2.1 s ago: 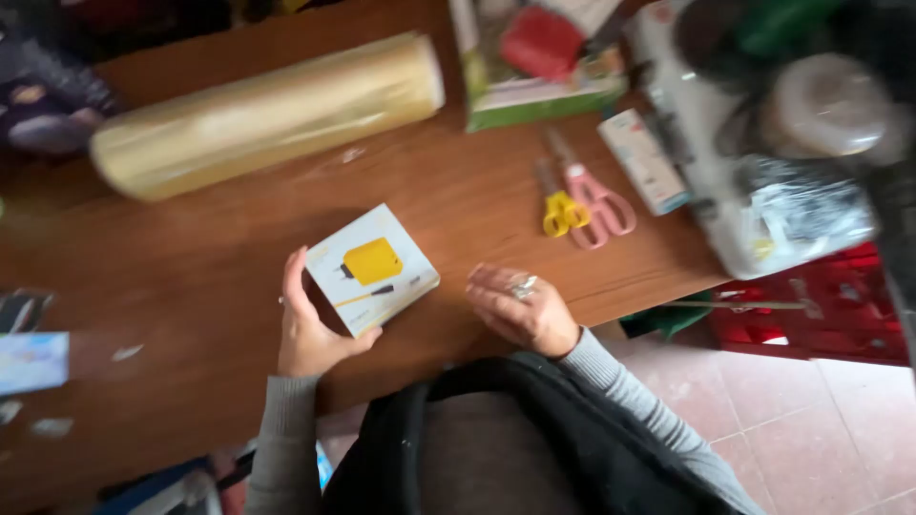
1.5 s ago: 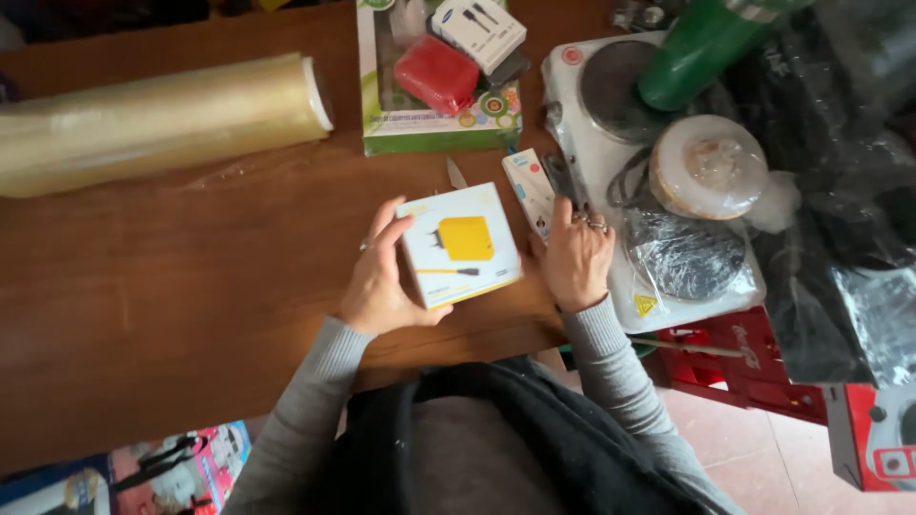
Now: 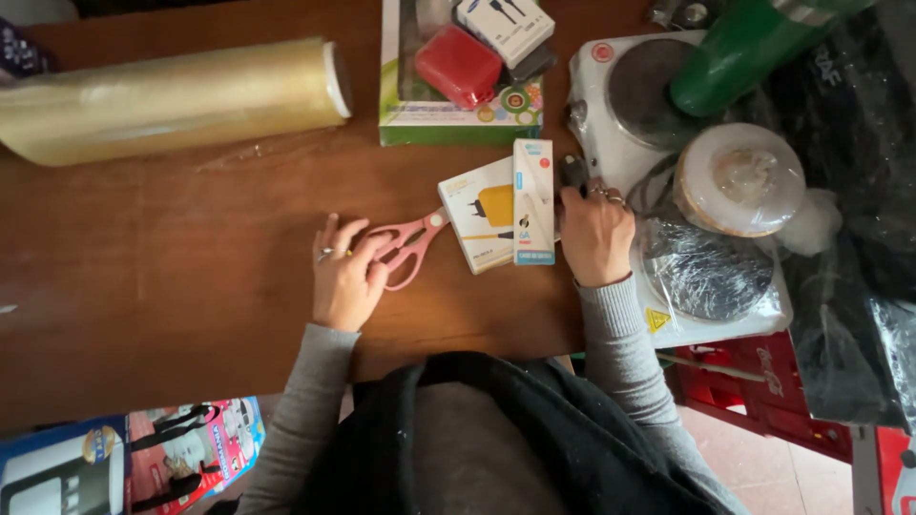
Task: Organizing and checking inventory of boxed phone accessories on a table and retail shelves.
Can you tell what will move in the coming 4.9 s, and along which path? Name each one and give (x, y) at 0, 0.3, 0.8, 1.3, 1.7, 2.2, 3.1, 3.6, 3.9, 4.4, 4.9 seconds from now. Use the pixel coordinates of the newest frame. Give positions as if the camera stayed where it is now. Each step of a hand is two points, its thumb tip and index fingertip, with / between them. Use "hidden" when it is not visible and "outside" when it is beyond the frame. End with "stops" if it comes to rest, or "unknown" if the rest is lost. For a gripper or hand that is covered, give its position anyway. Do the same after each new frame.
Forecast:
white box with yellow charger picture: (487, 215) (487, 215) (487, 215) (486, 226) (520, 209) (511, 195) stops
slim white cable box with teal trim: (534, 202) (534, 202) (534, 202) (530, 210) (568, 184) (557, 162) stops
coiled black cable in plastic wrap: (574, 177) (562, 190) (472, 222) (223, 244) stops
pink scissors: (417, 237) (405, 243) (391, 260) (367, 267) stops
small yellow scissors: (345, 253) (336, 267) (320, 292) stops
small blue box with hanging loop: outside outside outside outside outside outside outside outside outside outside (46, 367)
left hand: (377, 261)/(384, 237) (361, 268)/(356, 250) (401, 280)/(398, 264) (477, 283)/(459, 226) (520, 264)/(497, 210) (453, 262)/(437, 221) (137, 346)/(97, 337) (42, 368)/outside (59, 363)/outside (219, 340)/(208, 324) (259, 372)/(216, 314)
right hand: (575, 206)/(571, 204) (566, 209)/(576, 193) (477, 241)/(485, 217) (513, 272)/(528, 215) (543, 236)/(568, 193) (572, 350)/(531, 305) (366, 488)/(275, 484) (347, 500)/outside (299, 438)/(246, 404) (347, 315)/(329, 295) (310, 366)/(292, 296)

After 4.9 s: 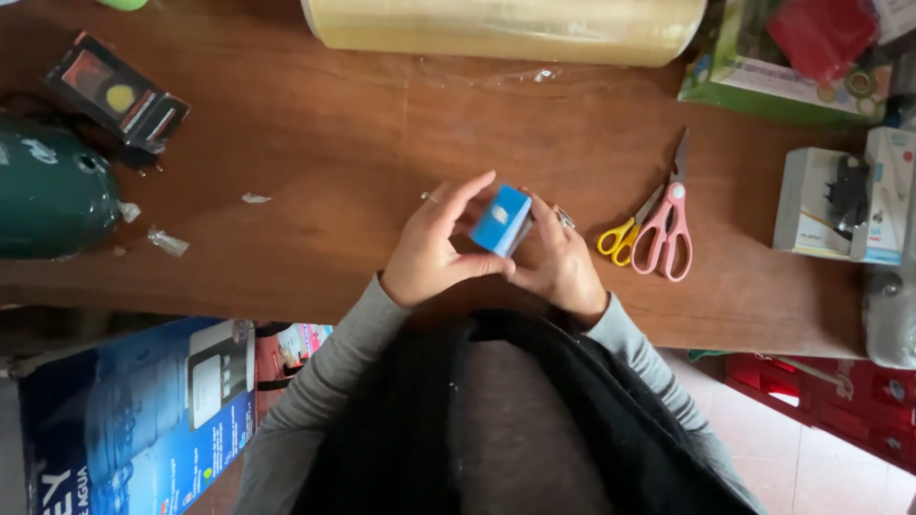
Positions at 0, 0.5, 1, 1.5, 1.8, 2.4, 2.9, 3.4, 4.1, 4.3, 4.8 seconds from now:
small blue box with hanging loop: (502, 222) (516, 225) (518, 220) (522, 229) (520, 231) (511, 229) (505, 238) (499, 245) (491, 237) (492, 238) (491, 226)
left hand: (510, 267)/(491, 176) (512, 253)/(511, 189) (507, 244)/(522, 207) (505, 253)/(512, 195) (505, 261)/(501, 192) (510, 256)/(502, 195) (518, 256)/(503, 196) (520, 250)/(507, 193) (502, 265)/(481, 192) (496, 268)/(482, 193) (389, 164)/(333, 78)
right hand: (503, 263)/(535, 186) (529, 258)/(543, 189) (516, 243)/(530, 193) (542, 243)/(543, 180) (543, 237)/(542, 188) (514, 239)/(530, 170) (496, 250)/(516, 181) (475, 273)/(526, 173) (498, 264)/(503, 209) (495, 268)/(499, 215) (498, 259)/(517, 189)

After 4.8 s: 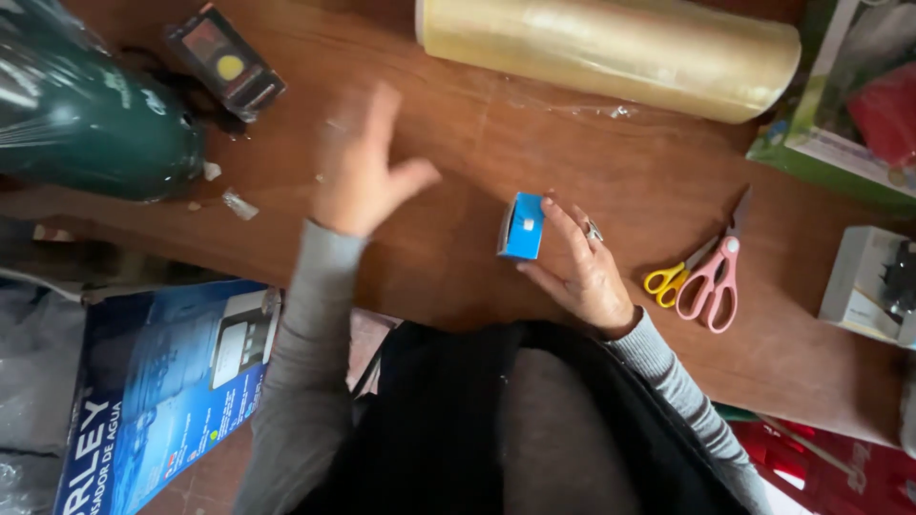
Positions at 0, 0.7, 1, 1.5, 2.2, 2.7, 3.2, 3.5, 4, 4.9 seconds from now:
slim white cable box with teal trim: (910, 283) (910, 283) (910, 283) (910, 283) (910, 283) (910, 283) (851, 315) (858, 313) (706, 247) (619, 221)
small blue box with hanging loop: (522, 226) (517, 230) (522, 226) (549, 212) (627, 266) (667, 328) (718, 346) (758, 359) (784, 317) (718, 266)
black and orange window box: (225, 63) (325, 66) (400, 108) (494, 162) (540, 186) (659, 296) stops
left hand: (429, 172)/(388, 89) (355, 110)/(273, 25) (408, 151)/(352, 76) (490, 212)/(451, 133) (511, 188)/(505, 142) (652, 354)/(671, 296) (730, 343)/(735, 303) (758, 356)/(766, 288) (761, 311)/(753, 290) (690, 233)/(705, 221)
right hand: (523, 267)/(547, 199) (515, 267)/(551, 209) (513, 261)/(559, 200) (517, 242)/(589, 180) (627, 290)/(637, 251) (667, 359)/(695, 305) (852, 390)/outside (904, 393)/outside (729, 420)/(817, 388) outside

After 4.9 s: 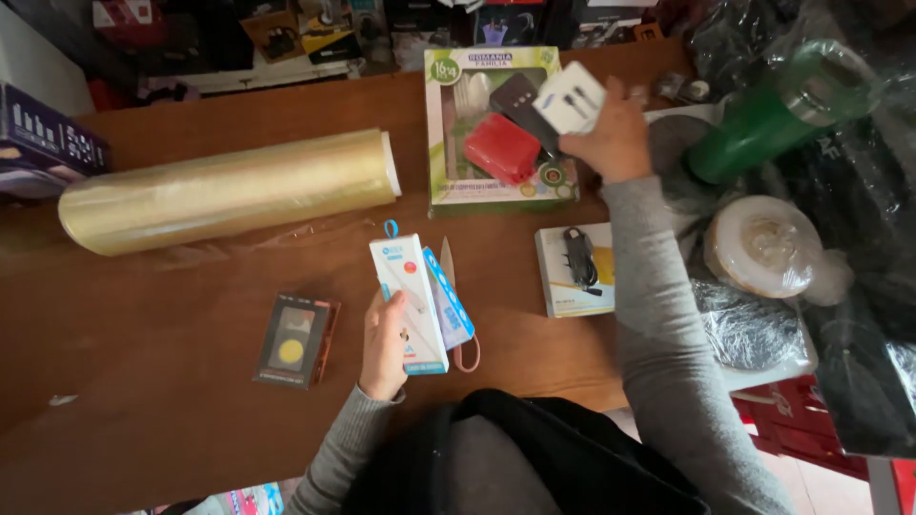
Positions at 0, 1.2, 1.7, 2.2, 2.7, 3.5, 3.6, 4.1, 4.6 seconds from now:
slim white cable box with teal trim: (411, 305) (395, 307) (389, 304) (387, 298) (386, 300) (453, 334) (460, 351) outside outside
coiled black cable in plastic wrap: (580, 259) (584, 266) (561, 273) (577, 163) (550, 194) (669, 434) (696, 469) outside outside
small blue box with hanging loop: (448, 300) (452, 317) (446, 315) (439, 311) (445, 313) (519, 364) (531, 383) outside outside
white Samsung USB cable box: (572, 102) (413, 340) (408, 337) (404, 332) (412, 335) (479, 388) (492, 410) outside outside
left hand: (400, 296)/(416, 277) (417, 335)/(420, 303) (411, 332)/(411, 302) (406, 325)/(404, 300) (411, 327)/(403, 302) (486, 387)/(468, 334) (500, 411)/(478, 359) outside outside
right hand: (561, 140)/(609, 76) (584, 282)/(602, 236) (575, 290)/(563, 258) (571, 189)/(590, 162) (546, 224)/(561, 179) (678, 452)/(680, 425) (704, 492)/(706, 458) outside outside

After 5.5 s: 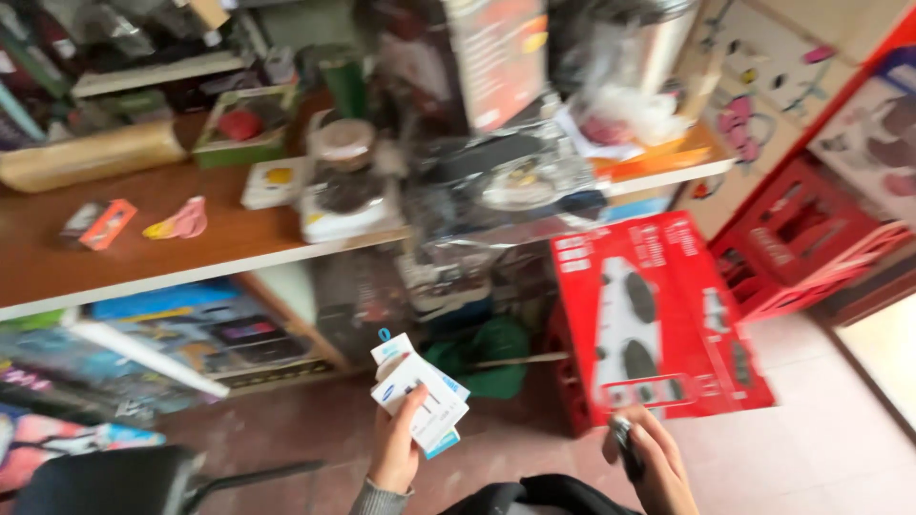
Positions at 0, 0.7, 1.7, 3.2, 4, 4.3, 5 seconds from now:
slim white cable box with teal trim: (402, 369) (647, 285) (569, 299) outside outside outside outside
coiled black cable in plastic wrap: (625, 445) (874, 440) (764, 205) (662, 62) hidden hidden outside
small blue box with hanging loop: (451, 388) (701, 323) hidden hidden hidden hidden hidden
white Samsung USB cable box: (419, 399) (663, 319) (596, 313) outside outside outside outside
left hand: (416, 390)/(404, 357) (668, 308)/(655, 297) (593, 302)/(583, 305) outside outside outside outside
right hand: (634, 428)/(611, 423) (897, 420)/(855, 410) (760, 188)/(741, 203) (666, 48)/(656, 53) (645, 53)/(644, 58) (631, 25)/(625, 35) outside

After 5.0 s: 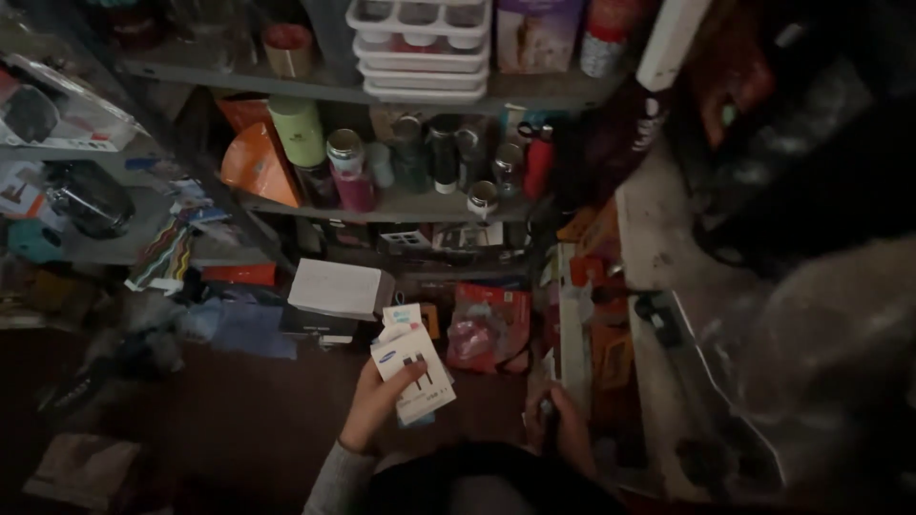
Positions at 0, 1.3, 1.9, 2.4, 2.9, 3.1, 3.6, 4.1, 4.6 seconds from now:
slim white cable box with teal trim: (404, 328) (139, 348) (126, 307) (92, 278) outside outside outside outside outside
small blue box with hanging loop: hidden (108, 375) hidden hidden outside outside outside outside outside
white Samsung USB cable box: (414, 372) (165, 377) (171, 297) (155, 279) (205, 242) (189, 239) (186, 240) (185, 239) (86, 251)
left hand: (418, 366)/(413, 342) (168, 370)/(159, 355) (145, 311)/(140, 302) (88, 280)/(109, 268) outside outside outside outside outside
right hand: (558, 383)/(536, 398) (212, 392)/(205, 366) (192, 305)/(189, 294) (188, 298)/(192, 282) (205, 268)/(210, 257) (190, 260)/(195, 251) (187, 263)/(190, 250) (181, 261)/(187, 252) (75, 275)/(90, 262)

